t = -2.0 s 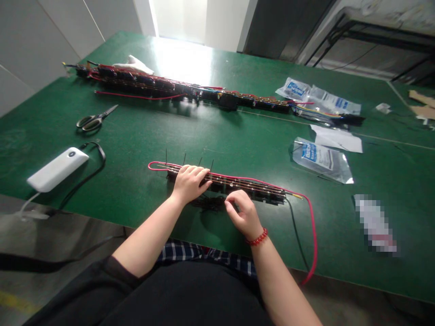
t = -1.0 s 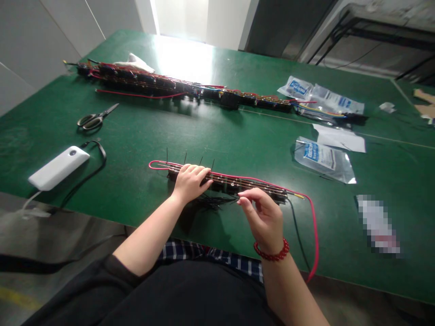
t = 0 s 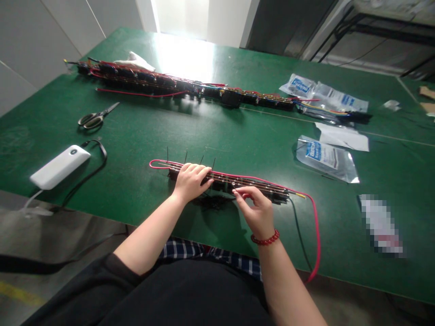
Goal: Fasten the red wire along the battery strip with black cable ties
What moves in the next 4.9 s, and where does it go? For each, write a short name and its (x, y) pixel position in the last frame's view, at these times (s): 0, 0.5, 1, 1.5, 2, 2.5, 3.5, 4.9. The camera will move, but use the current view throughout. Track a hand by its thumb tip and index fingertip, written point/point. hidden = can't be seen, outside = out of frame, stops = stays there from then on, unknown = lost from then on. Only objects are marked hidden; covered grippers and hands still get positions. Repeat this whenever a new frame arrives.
black cable tie: (232, 190) (230, 189) (230, 188) (229, 185) (228, 183) (229, 183) (229, 181) hidden
left hand: (212, 179)/(211, 169) (212, 179)/(211, 169) (212, 179)/(211, 170) (212, 179)/(211, 170) (212, 179)/(211, 170) (212, 179)/(211, 170) (213, 181)/(210, 170) (232, 172)/(226, 175)
right hand: (236, 194)/(235, 192) (234, 193)/(234, 192) (233, 193)/(231, 191) (232, 189)/(231, 187) (230, 186)/(229, 185) stops

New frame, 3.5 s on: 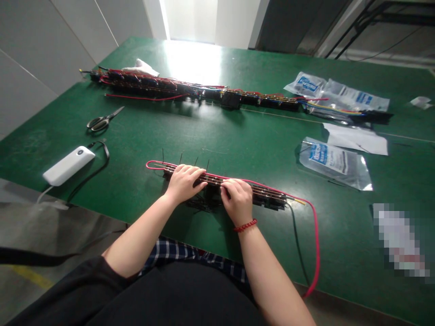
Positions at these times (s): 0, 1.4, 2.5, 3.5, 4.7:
left hand: (206, 182)/(205, 171) (225, 174)/(220, 177) (223, 172)/(230, 168) (224, 173)/(226, 175) (223, 176)/(227, 180)

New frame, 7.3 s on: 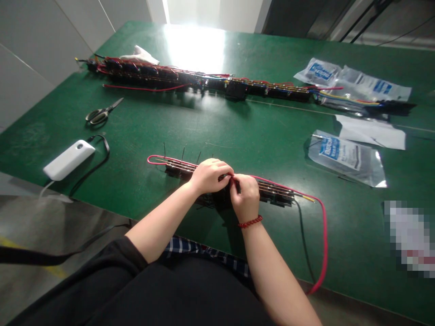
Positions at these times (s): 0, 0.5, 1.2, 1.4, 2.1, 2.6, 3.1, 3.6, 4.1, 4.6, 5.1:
left hand: (229, 176)/(232, 176) (228, 176)/(232, 176) (230, 177)/(232, 176) (230, 176)/(232, 176) (229, 176)/(231, 176) (229, 176)/(231, 176) (229, 176)/(232, 176) (230, 176)/(233, 175) (228, 167)/(229, 168) stops

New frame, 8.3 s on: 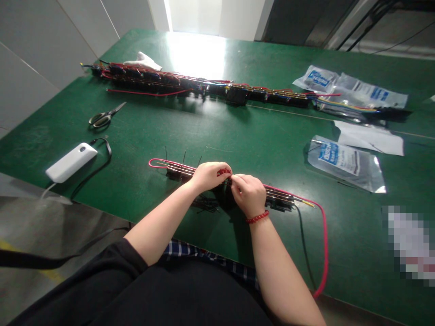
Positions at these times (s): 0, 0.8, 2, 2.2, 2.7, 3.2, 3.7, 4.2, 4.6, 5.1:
left hand: (228, 173)/(230, 174) (228, 170)/(230, 170) (226, 169)/(230, 170) (226, 168)/(230, 170) (228, 168)/(229, 167) (227, 171)/(229, 172) (228, 173)/(229, 175) (230, 186)/(230, 179) (232, 191)/(230, 177) (231, 190)/(235, 175)
right hand: (234, 181)/(229, 178) (233, 182)/(229, 178) (232, 183)/(228, 178) (232, 182)/(227, 178) (232, 183)/(227, 177) (233, 182)/(228, 178) (232, 181)/(231, 179) (234, 184)/(235, 177) (248, 193)/(258, 182) (246, 193)/(257, 185)

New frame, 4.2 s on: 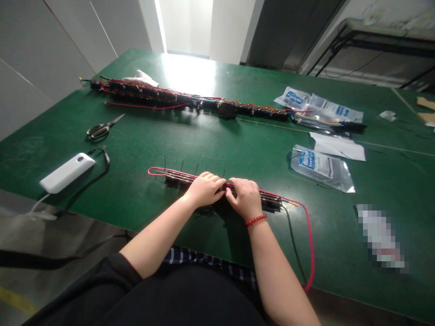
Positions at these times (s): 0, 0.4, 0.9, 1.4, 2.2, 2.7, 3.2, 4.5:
right hand: (229, 188)/(229, 182) (241, 197)/(250, 186) stops

